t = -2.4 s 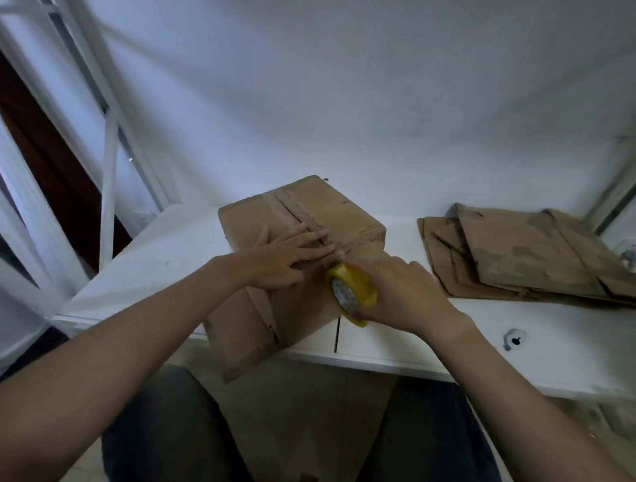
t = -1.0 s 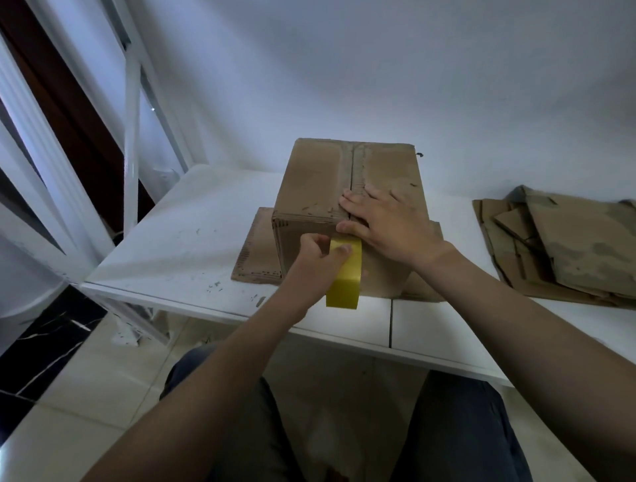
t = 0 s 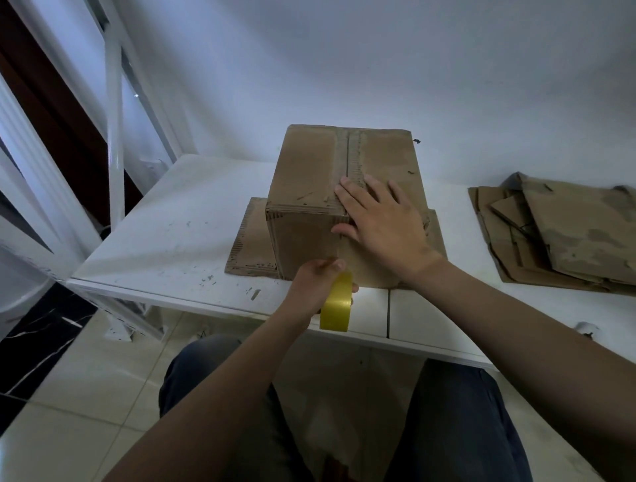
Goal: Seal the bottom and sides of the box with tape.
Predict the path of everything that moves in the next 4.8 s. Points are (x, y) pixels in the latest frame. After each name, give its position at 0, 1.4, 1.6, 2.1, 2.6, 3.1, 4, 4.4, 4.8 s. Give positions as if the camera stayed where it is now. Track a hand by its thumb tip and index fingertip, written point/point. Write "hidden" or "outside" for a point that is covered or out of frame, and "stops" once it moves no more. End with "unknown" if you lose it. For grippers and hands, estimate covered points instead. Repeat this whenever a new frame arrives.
yellow tape roll: (337, 300) (338, 300) (339, 300) (345, 306) (364, 312) (343, 310) (336, 311) (330, 308) (335, 307)
small white box cutter: (587, 331) (587, 331) (587, 331) (587, 331) (571, 343) (521, 297) (336, 265) (343, 266) (403, 283)
left hand: (342, 261)/(348, 268) (342, 271)/(342, 265) (355, 276)/(328, 263) (400, 304)/(383, 261) (454, 314)/(435, 272) (397, 296)/(377, 270) (338, 272)/(348, 273) stops
right hand: (336, 223)/(345, 187) (366, 237)/(379, 178) (427, 246)/(449, 201) (534, 326)/(528, 300) (591, 345)/(583, 334) (521, 304)/(519, 289) (342, 273)/(336, 270) (345, 272)/(340, 269) (402, 289)/(397, 281)

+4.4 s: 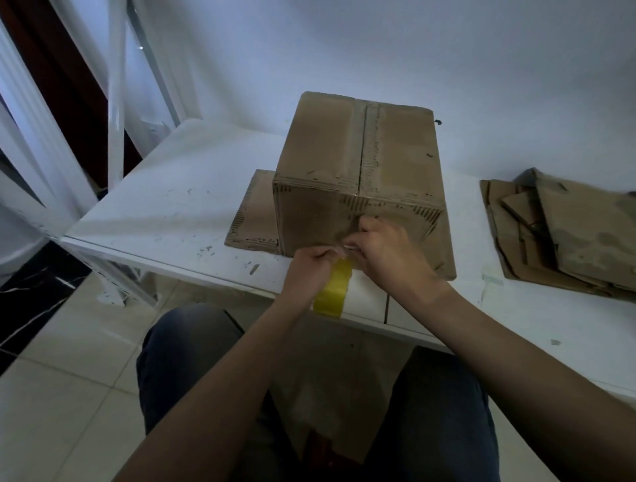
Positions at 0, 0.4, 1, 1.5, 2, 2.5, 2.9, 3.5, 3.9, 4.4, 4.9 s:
yellow tape roll: (332, 288) (337, 288) (338, 292) (310, 279) (303, 275) (307, 274) (340, 247) (392, 237) (418, 226) (446, 224) (519, 223)
small white box cutter: (349, 247) (407, 270) (436, 302) stops
left hand: (341, 249)/(350, 253) (345, 250)/(354, 255) (351, 250)/(349, 248) (321, 231)/(319, 239) (314, 228)/(310, 233) (307, 220)/(309, 236) (333, 203)/(340, 211) (344, 192)/(338, 202) (328, 163)/(320, 170) (303, 150)/(305, 158) (249, 155)/(250, 162)
right hand: (350, 253)/(345, 249) (406, 275)/(401, 267) (463, 253)/(459, 243) (348, 200)/(350, 171) (345, 229)/(358, 172) (338, 230)/(356, 176) (321, 268)/(360, 231) (372, 248)/(374, 212) (396, 235)/(384, 195) (425, 236)/(418, 194) (508, 232)/(487, 204)

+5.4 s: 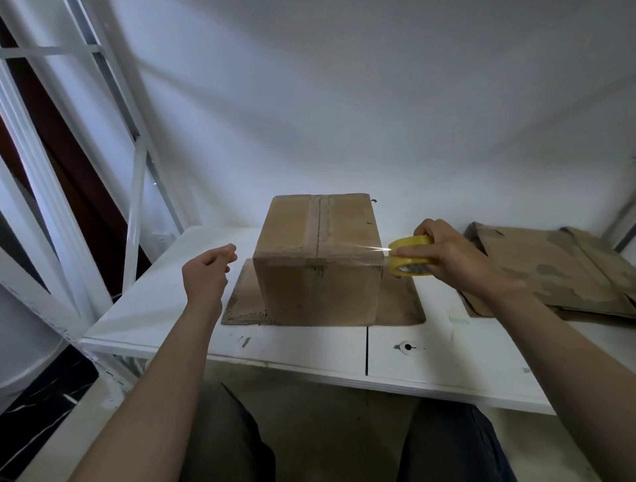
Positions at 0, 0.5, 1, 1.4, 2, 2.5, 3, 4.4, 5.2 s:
yellow tape roll: (411, 256) (402, 261) (398, 262) (398, 262) (399, 258) (396, 261) (397, 261) (390, 258) (389, 259)
left hand: (229, 244)/(230, 246) (238, 250)/(240, 252) (248, 245)/(250, 244) (251, 225)/(245, 216) (402, 250)/(392, 218) (329, 230)/(323, 205) (295, 227)/(301, 211) (307, 249)/(302, 213) (254, 225)/(263, 221)
right hand: (413, 269)/(393, 253) (406, 268)/(384, 257) (400, 269)/(379, 254) (401, 268)/(380, 253) (397, 265)/(391, 258) (400, 268)/(377, 251) (396, 268)/(377, 251) (395, 263)/(373, 246) (389, 265)/(370, 243)

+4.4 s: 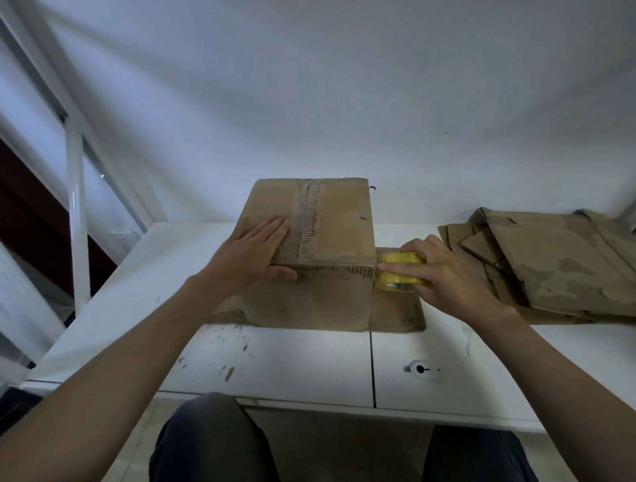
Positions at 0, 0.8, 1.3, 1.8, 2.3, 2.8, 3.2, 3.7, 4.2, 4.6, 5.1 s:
brown cardboard box: (308, 255) (308, 255) (274, 252) (276, 251) (274, 253) (264, 262) (275, 258) (273, 268) (278, 267) (277, 269) (334, 288)
yellow tape roll: (399, 270) (386, 274) (328, 293) (354, 282) (347, 286) (271, 321) (268, 362) (258, 338) (251, 395) stops
left hand: (297, 269)/(287, 217) (225, 238)/(239, 228) (315, 254)/(295, 238) (330, 266)/(293, 240) (309, 266)/(289, 250) (246, 282)/(243, 261) (254, 294)/(259, 278) (259, 285)/(251, 267) (267, 288)/(248, 267) (253, 302)/(232, 273) (282, 301)/(272, 266)
right hand: (405, 278)/(380, 260) (398, 280)/(376, 257) (335, 300)/(323, 262) (345, 292)/(339, 262) (337, 306)/(331, 265) (286, 339)/(272, 299) (300, 371)/(289, 326) (292, 335)/(282, 301) (320, 240)/(316, 218) (329, 251)/(324, 231) (384, 289)/(385, 259)

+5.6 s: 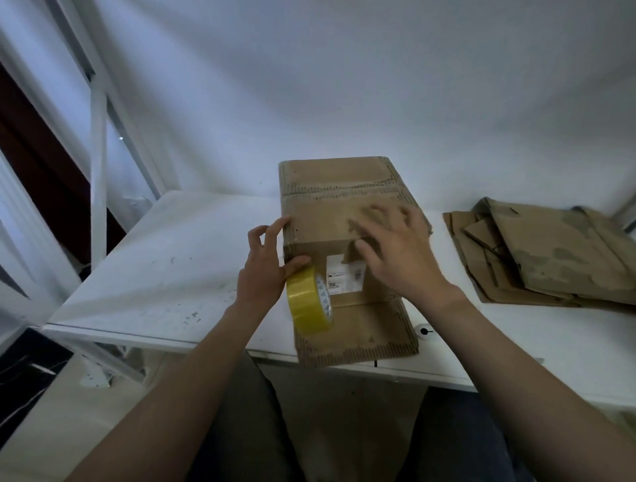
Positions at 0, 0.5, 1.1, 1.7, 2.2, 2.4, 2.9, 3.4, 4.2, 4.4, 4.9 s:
yellow tape roll: (309, 299) (297, 304) (305, 321) (313, 316) (374, 332) (399, 340) (399, 347) (341, 345) (310, 338) (320, 340) (324, 356)
small white box cutter: (425, 331) (425, 331) (425, 331) (425, 331) (425, 331) (435, 333) (447, 316) (330, 275) (320, 273) (346, 282) (362, 212)
left hand: (311, 254)/(282, 220) (293, 266)/(286, 277) (307, 280)/(303, 287) (305, 280)/(303, 279) (305, 276)/(303, 279) (309, 278)/(312, 281) (311, 277)/(309, 281) (313, 282)/(305, 283) (315, 283)/(304, 282) (315, 285)/(301, 283) (307, 289)/(291, 287)
right hand: (358, 243)/(356, 220) (283, 255)/(280, 222) (290, 259)/(285, 220) (331, 259)/(324, 217) (440, 313)/(436, 301) (434, 334)/(432, 321) (443, 319)/(444, 312) (326, 270)/(318, 262) (328, 268)/(323, 266) (348, 279)/(339, 273) (359, 208)/(366, 199)

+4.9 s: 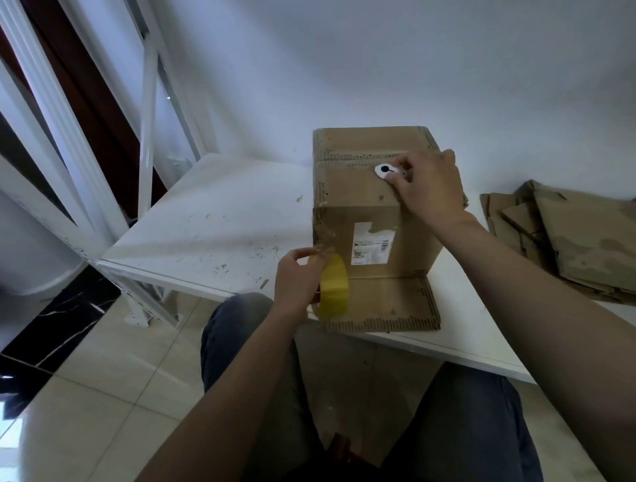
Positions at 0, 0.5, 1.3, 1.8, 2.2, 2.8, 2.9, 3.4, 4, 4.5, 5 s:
brown cardboard box: (380, 221) (380, 221) (379, 221) (382, 234) (377, 234) (400, 232) (403, 230) (375, 212) (385, 224) stops
yellow tape roll: (333, 286) (290, 255) (323, 260) (347, 244) (327, 242) (357, 246) (341, 235) (307, 219) (387, 214) (407, 215) (456, 237)
left hand: (327, 247)/(313, 245) (285, 224)/(269, 216) (321, 230)/(303, 217) (343, 211)/(326, 200) (330, 208)/(315, 194) (358, 218)/(343, 203) (341, 204)/(328, 189) (315, 184)/(302, 171) (361, 185)/(359, 192) (368, 181)/(374, 188) (302, 167)/(303, 178)
right hand: (388, 172)/(396, 165) (319, 219)/(330, 185) (402, 179)/(406, 168) (423, 217)/(444, 228) (390, 219)/(402, 219) (438, 213)/(456, 190) (433, 224)/(455, 195) (395, 221)/(420, 200) (376, 243)/(388, 197) (403, 231)/(396, 187) (451, 243)/(445, 202)

